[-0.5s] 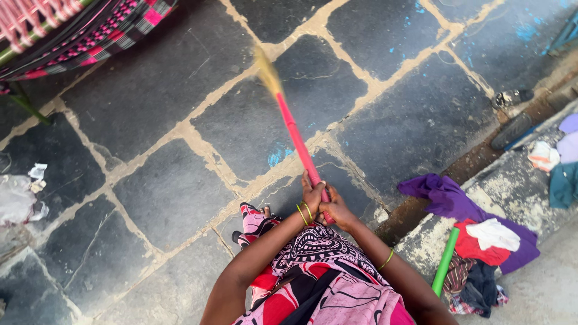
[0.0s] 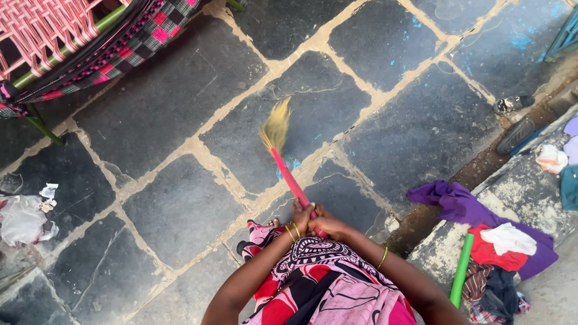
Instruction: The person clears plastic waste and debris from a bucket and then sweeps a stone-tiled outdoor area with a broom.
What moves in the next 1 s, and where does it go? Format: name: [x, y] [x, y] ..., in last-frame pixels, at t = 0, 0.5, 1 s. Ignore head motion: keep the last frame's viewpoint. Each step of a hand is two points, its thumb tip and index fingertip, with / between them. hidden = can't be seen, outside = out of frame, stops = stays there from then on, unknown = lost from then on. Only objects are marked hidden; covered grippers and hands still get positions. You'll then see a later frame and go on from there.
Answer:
grass broom with pink handle: [284, 170] [274, 145] [180, 199]
left hand: [314, 199]/[299, 194] [298, 182]/[284, 171] [224, 216]/[214, 215]
right hand: [308, 227]/[308, 207] [287, 205]/[290, 189] [227, 237]/[221, 221]

